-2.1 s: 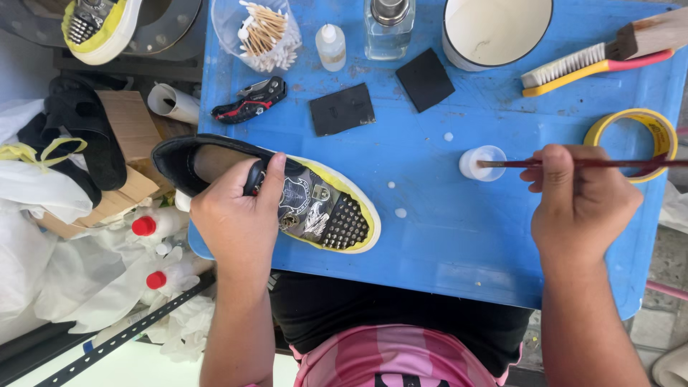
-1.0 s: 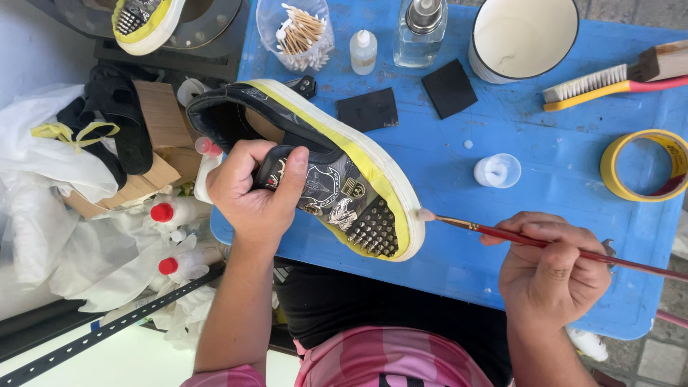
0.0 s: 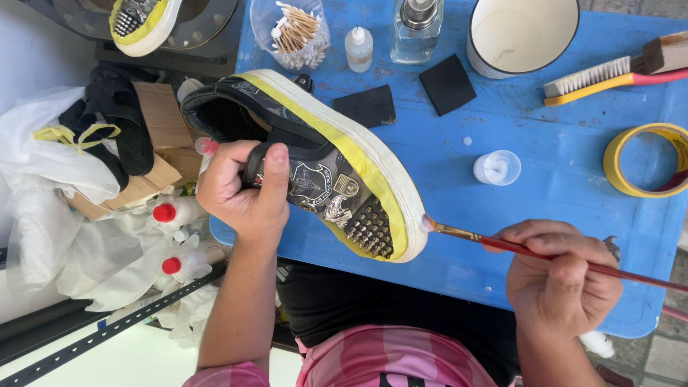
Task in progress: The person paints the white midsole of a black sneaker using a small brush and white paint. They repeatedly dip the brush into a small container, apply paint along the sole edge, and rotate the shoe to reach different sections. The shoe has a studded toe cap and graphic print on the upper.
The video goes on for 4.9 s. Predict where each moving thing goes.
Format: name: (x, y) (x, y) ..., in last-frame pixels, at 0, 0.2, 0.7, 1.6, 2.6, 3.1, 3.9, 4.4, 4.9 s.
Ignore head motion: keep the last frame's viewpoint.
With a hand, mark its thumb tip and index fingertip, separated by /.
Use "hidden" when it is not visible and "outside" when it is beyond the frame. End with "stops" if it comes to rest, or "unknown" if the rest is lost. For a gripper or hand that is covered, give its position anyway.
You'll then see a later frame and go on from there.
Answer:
black studded sneaker with yellow tape: (312, 163) (312, 162) (312, 162) (308, 167) (308, 172) (305, 177) (296, 181) (287, 182) (291, 177)
thin red-handled paintbrush: (557, 256) (556, 255) (558, 244) (553, 287) (543, 265) (532, 288) (621, 232) (622, 184) (622, 182)
left hand: (281, 147)/(267, 157) (282, 143)/(270, 155) (282, 139)/(271, 152) (288, 129)/(279, 149) (285, 128)/(278, 149) (284, 133)/(278, 155) (296, 145)/(279, 161) (294, 224)/(264, 191) (296, 208)/(256, 195)
right hand: (580, 267)/(544, 247) (583, 274)/(549, 247) (579, 247)/(537, 237) (554, 301)/(540, 266) (549, 272)/(516, 251) (538, 278)/(510, 265) (601, 215)/(598, 215) (591, 162)/(574, 178) (664, 178)/(609, 191)

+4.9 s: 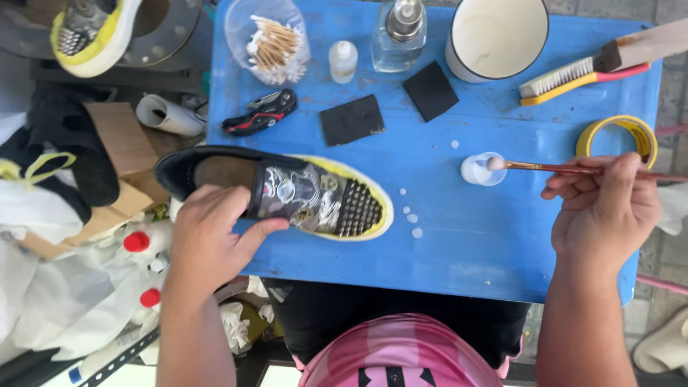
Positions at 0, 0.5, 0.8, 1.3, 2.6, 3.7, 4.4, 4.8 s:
black studded sneaker with yellow tape: (277, 193) (301, 191) (305, 188) (319, 190) (334, 177) (326, 173) (333, 171) (335, 173)
thin red-handled paintbrush: (597, 171) (554, 201) (561, 266) (565, 181) (579, 216) (540, 246) (527, 256) (491, 278)
left hand: (287, 225)/(243, 217) (299, 214)/(275, 198) (301, 210)/(279, 190) (317, 215)/(291, 195) (325, 201)/(302, 185) (310, 193)/(290, 176) (313, 186)/(297, 171) (325, 190)/(307, 179)
right hand: (634, 165)/(586, 180) (578, 201)/(535, 197) (553, 264)/(533, 235) (593, 177)/(552, 178) (597, 225)/(560, 202) (549, 252)/(524, 224) (528, 265)/(515, 232) (471, 275)/(471, 248)

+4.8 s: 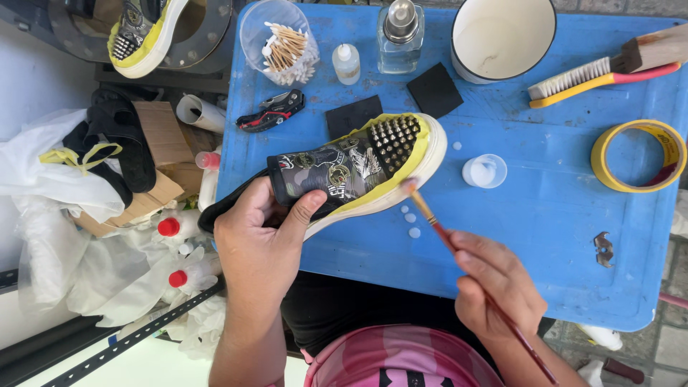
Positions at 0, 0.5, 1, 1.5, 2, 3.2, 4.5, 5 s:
black studded sneaker with yellow tape: (331, 175) (320, 179) (322, 188) (331, 188) (334, 189) (329, 184) (337, 169) (332, 181)
thin red-handled paintbrush: (484, 285) (594, 218) (585, 197) (499, 298) (555, 257) (468, 294) (545, 269) (479, 284)
left hand: (319, 192)/(304, 181) (314, 196)/(294, 186) (311, 196)/(295, 186) (314, 193)/(298, 187) (312, 189)/(302, 183) (317, 191)/(301, 182) (296, 199)/(302, 165) (291, 228)/(297, 177)
right hand: (462, 280)/(466, 253) (569, 188)/(572, 199) (625, 190)/(600, 202) (487, 305)/(501, 276) (545, 266)/(553, 239) (449, 297)/(460, 272) (549, 289)/(550, 250) (454, 292)/(464, 256)

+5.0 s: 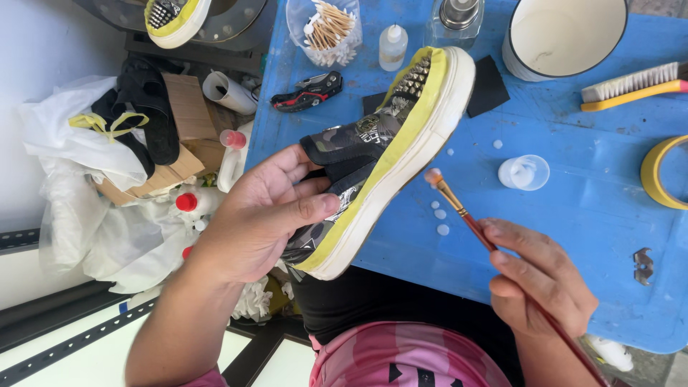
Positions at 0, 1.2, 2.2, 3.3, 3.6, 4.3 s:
black studded sneaker with yellow tape: (376, 161) (387, 170) (310, 181) (494, 220) outside outside
thin red-handled paintbrush: (521, 282) (583, 199) outside outside outside outside
left hand: (331, 204)/(339, 154) (343, 213)/(356, 156) (292, 190)/(295, 178) (543, 300)/(539, 273) outside outside
right hand: (494, 287)/(505, 252) (602, 204)/(563, 189) outside outside outside outside

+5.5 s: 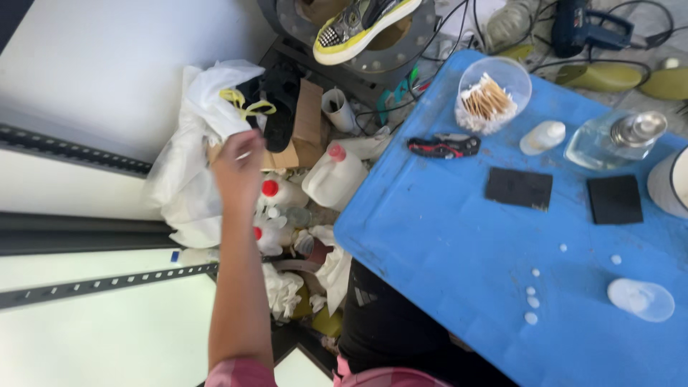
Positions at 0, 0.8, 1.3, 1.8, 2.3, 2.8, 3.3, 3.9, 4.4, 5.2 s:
black studded sneaker with yellow tape: (363, 24) (131, 164) (183, 355) outside outside outside stops
thin red-handled paintbrush: hidden (642, 275) (665, 318) (622, 350) (572, 339) (561, 289) (536, 272) (575, 365) (599, 354) (625, 328)
white paint bottle with black label: hidden hidden hidden hidden hidden hidden hidden outside (544, 374) (548, 331)
left hand: (258, 141)/(255, 133) (130, 185)/(122, 153) (207, 373)/(217, 357) outside outside (125, 353)/(96, 351) outside outside outside/(507, 374) (460, 360)/(502, 341)
right hand: (594, 269)/(594, 266) outside/(655, 299) (675, 334)/(671, 322) (599, 345)/(576, 327) (548, 331)/(537, 325) (596, 298)/(577, 305) (561, 274)/(538, 274) outside/(564, 385) (542, 385)/(589, 364) (562, 363)/(619, 332)

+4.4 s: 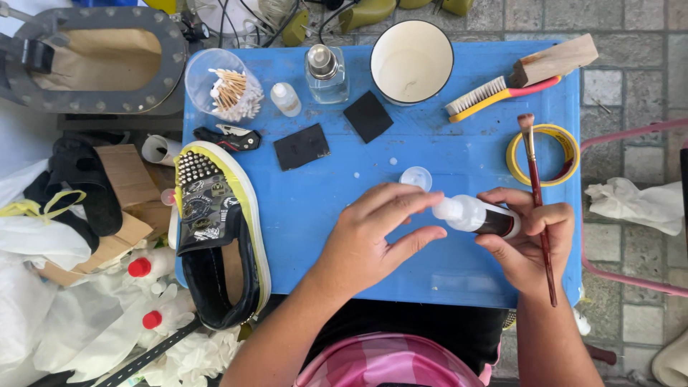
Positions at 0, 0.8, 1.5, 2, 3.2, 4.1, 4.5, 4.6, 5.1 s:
thin red-handled paintbrush: (540, 210) (566, 174) (526, 150) (519, 148) (535, 166) (618, 216) (666, 199) (678, 182) (645, 147)
white paint bottle with black label: (479, 216) (494, 185) (473, 147) (465, 155) (479, 157) (579, 199) (582, 181) (593, 165) (574, 138)
left hand: (439, 239)/(438, 197) (404, 202)/(441, 175) (403, 184)/(425, 157) (420, 188)/(423, 146) (421, 178)/(427, 142) (526, 200)/(500, 168) (571, 179)/(551, 94) (597, 174)/(612, 76) (316, 232)/(298, 212)
right hand: (482, 239)/(530, 221) (500, 209)/(561, 183) (460, 177)/(515, 158) (446, 177)/(504, 165) (463, 181)/(524, 170) (548, 211)/(608, 206) (562, 206)/(646, 202) (557, 191)/(645, 194) (547, 162)/(622, 161)

